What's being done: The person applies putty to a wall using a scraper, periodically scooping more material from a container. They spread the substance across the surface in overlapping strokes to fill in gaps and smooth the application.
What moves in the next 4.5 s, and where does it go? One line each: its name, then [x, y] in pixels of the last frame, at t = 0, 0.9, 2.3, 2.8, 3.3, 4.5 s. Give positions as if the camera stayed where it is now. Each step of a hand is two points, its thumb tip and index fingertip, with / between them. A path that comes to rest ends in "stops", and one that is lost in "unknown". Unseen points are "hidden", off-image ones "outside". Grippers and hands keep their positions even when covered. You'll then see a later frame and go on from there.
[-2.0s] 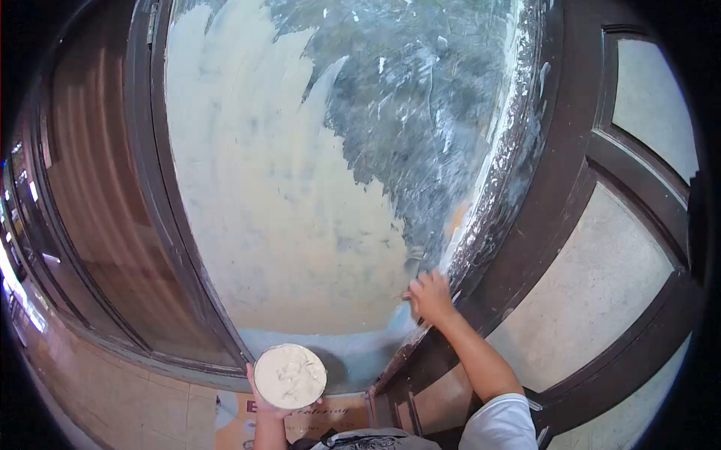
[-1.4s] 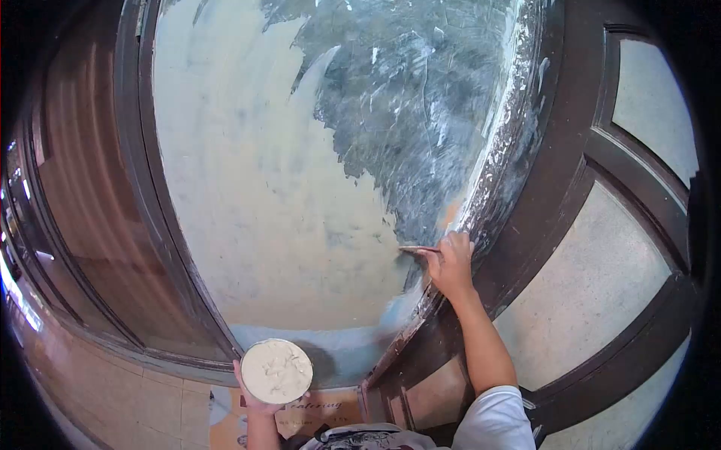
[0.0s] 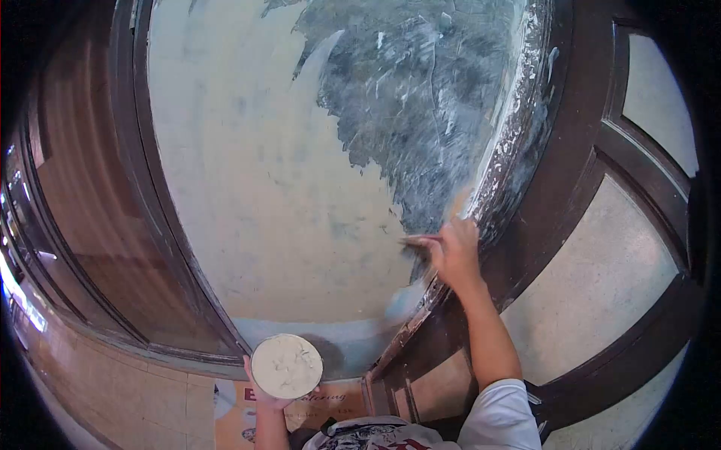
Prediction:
round tub of putty: [286, 367] [334, 358] [296, 372] [299, 374] [303, 385] [283, 355]
red putty scraper: [422, 238] [365, 331] [336, 355] [337, 355] [327, 365] [426, 247]
left hand: [240, 356]/[281, 340] [290, 341]/[330, 332] [251, 345]/[308, 349] [255, 346]/[309, 349] [263, 358]/[311, 357] [239, 339]/[282, 330]
right hand: [425, 243]/[438, 240] [351, 320]/[354, 317] [349, 373]/[332, 367] [346, 375]/[331, 368] [340, 386]/[326, 379] [428, 250]/[436, 236]

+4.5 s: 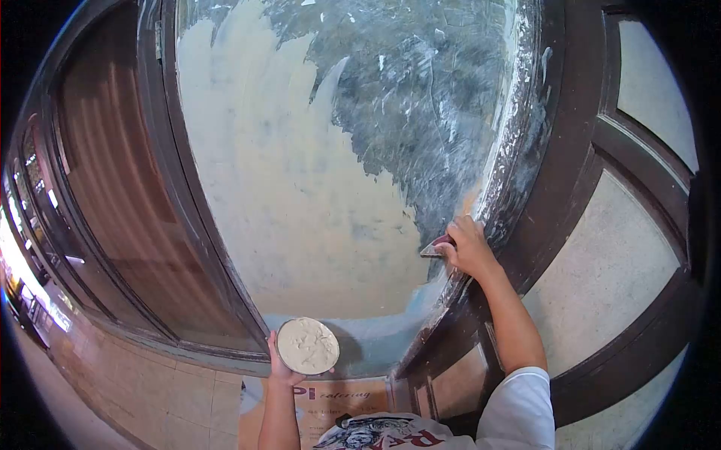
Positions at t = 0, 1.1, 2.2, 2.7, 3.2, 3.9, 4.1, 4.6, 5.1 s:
round tub of putty: [308, 345] [310, 348] [318, 353] [318, 355] stops
red putty scraper: [438, 245] [436, 245] [431, 256] [430, 263] [446, 220] [437, 236] [423, 261] [426, 264] [435, 232]
left hand: [268, 330]/[307, 323] [271, 333]/[308, 326] [280, 337]/[318, 330] [279, 339]/[316, 332] [277, 342]/[316, 334] stops
right hand: [440, 248]/[447, 235] [439, 246]/[448, 239] [430, 256]/[441, 249] [428, 260]/[435, 254] [439, 226]/[452, 220] [434, 239]/[445, 232] [427, 253]/[436, 243] [424, 260]/[431, 249] [430, 243]/[439, 232]

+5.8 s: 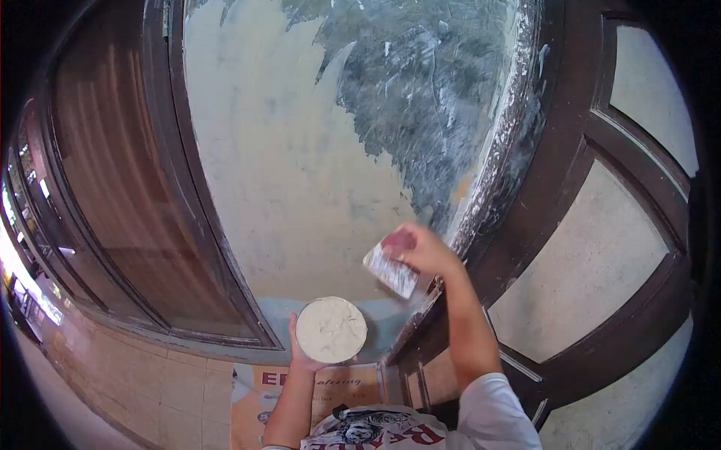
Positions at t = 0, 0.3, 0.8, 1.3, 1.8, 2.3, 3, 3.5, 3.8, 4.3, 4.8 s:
round tub of putty: [331, 330] [332, 335] [311, 343] [298, 323] [302, 326] [309, 332] [313, 337] [318, 344] [312, 355] [289, 364] [306, 359]
red putty scraper: [393, 263] [369, 312] [368, 317] [341, 315] [361, 316] [361, 325] [358, 328] [350, 334] [367, 327] [415, 298] [408, 287]
left hand: [289, 314]/[330, 303] [287, 318]/[326, 306] [270, 326]/[315, 319] [257, 305]/[312, 306] [257, 300]/[320, 304] [259, 301]/[330, 307] [266, 305]/[333, 310] [272, 311]/[336, 315] [264, 327]/[324, 329] [241, 346]/[299, 341] [256, 347]/[307, 333]
right hand: [385, 250]/[394, 240] [356, 300]/[357, 296] [374, 317]/[372, 312] [361, 329]/[338, 317] [385, 339]/[359, 327] [390, 350]/[357, 341] [374, 350]/[352, 345] [369, 355]/[346, 349] [393, 347]/[376, 334] [427, 299]/[421, 293] [413, 284]/[410, 283]

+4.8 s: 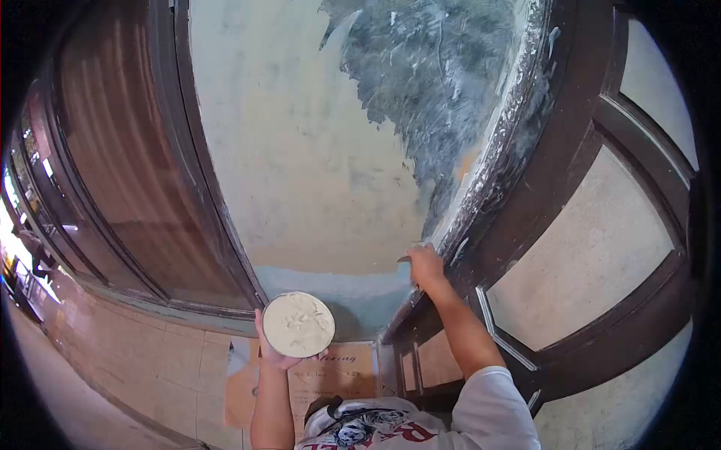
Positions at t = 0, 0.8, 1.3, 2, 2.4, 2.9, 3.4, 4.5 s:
round tub of putty: [299, 325] [289, 321] [283, 324] [281, 326] [280, 328] [281, 331] [284, 332] [265, 280]
red putty scraper: [407, 259] [406, 261] [412, 250] [415, 242] [416, 240] [401, 266] [403, 264] [335, 241]
left hand: [249, 311]/[302, 299] [243, 309]/[294, 296] [238, 314]/[287, 299] [236, 314]/[285, 300] [233, 317]/[283, 301] [237, 321]/[283, 306] [237, 319]/[286, 306] [195, 254]/[280, 230]
right hand: [413, 257]/[409, 255] [417, 259]/[412, 255] [423, 256]/[417, 247] [426, 250]/[419, 241] [427, 246]/[423, 239] [412, 268]/[409, 263] [412, 266]/[408, 261] [363, 292]/[340, 277]

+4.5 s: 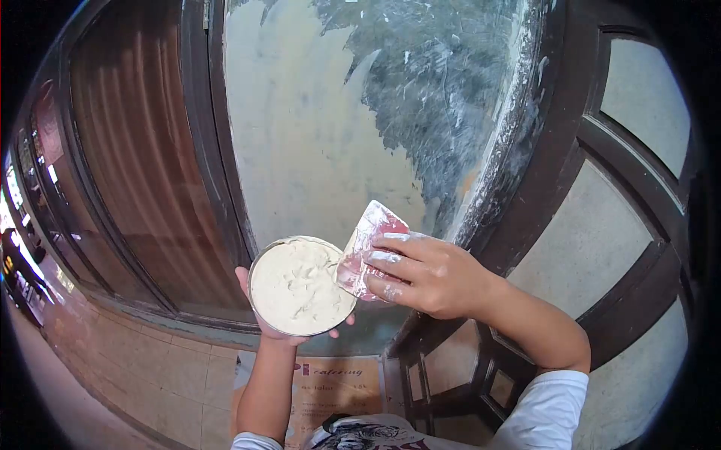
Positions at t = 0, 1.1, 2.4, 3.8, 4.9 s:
round tub of putty: [302, 287] [322, 302] [297, 305] [291, 301] [285, 308]
red putty scraper: [371, 250] [405, 223] [438, 215] [436, 221] [442, 208]
left hand: [236, 264]/[317, 243] [253, 280]/[336, 262] [245, 295]/[304, 272] [245, 294]/[297, 271] [239, 303]/[284, 279]
right hand: [393, 290]/[375, 278] [440, 239]/[417, 220] [450, 215]/[446, 212] [451, 224]/[450, 218] [440, 214]/[453, 208]

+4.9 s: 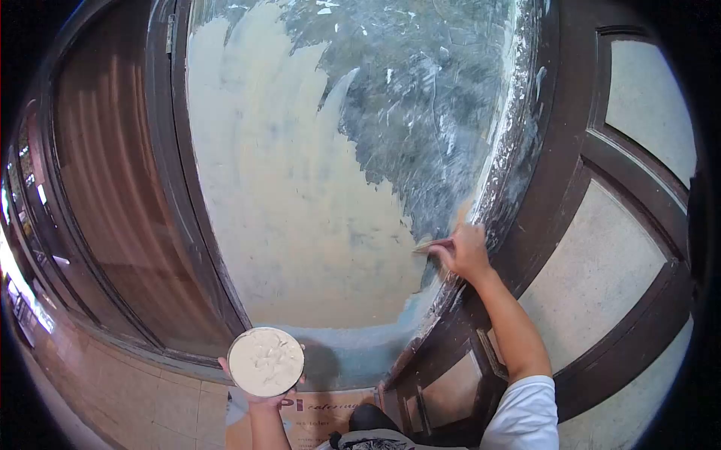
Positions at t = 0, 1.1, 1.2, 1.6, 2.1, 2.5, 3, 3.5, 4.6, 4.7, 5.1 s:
round tub of putty: [266, 361] [267, 368] [266, 370] [266, 369] [271, 367] [273, 369] [278, 370] [278, 372] [265, 376] [264, 374] [306, 354]
red putty scraper: [434, 245] [435, 242] [419, 273] [424, 273] [418, 283] [417, 282] [412, 293] [410, 291] [428, 258] [444, 223] [422, 268]
left hand: [217, 357]/[264, 330] [219, 360]/[272, 338] [218, 361]/[271, 339] [218, 364]/[273, 338] [223, 358]/[276, 336] [224, 362]/[279, 340] [228, 363]/[280, 342] [229, 363]/[283, 343] [219, 367]/[268, 346] [216, 371]/[263, 346] [241, 340]/[304, 316]
right hand: [432, 252]/[446, 244] [435, 241]/[448, 241] [419, 276]/[433, 267] [424, 275]/[436, 264] [421, 283]/[426, 275] [419, 283]/[426, 274] [415, 293]/[422, 284] [411, 293]/[418, 283] [428, 260]/[438, 251] [444, 228]/[457, 217] [415, 266]/[427, 244]

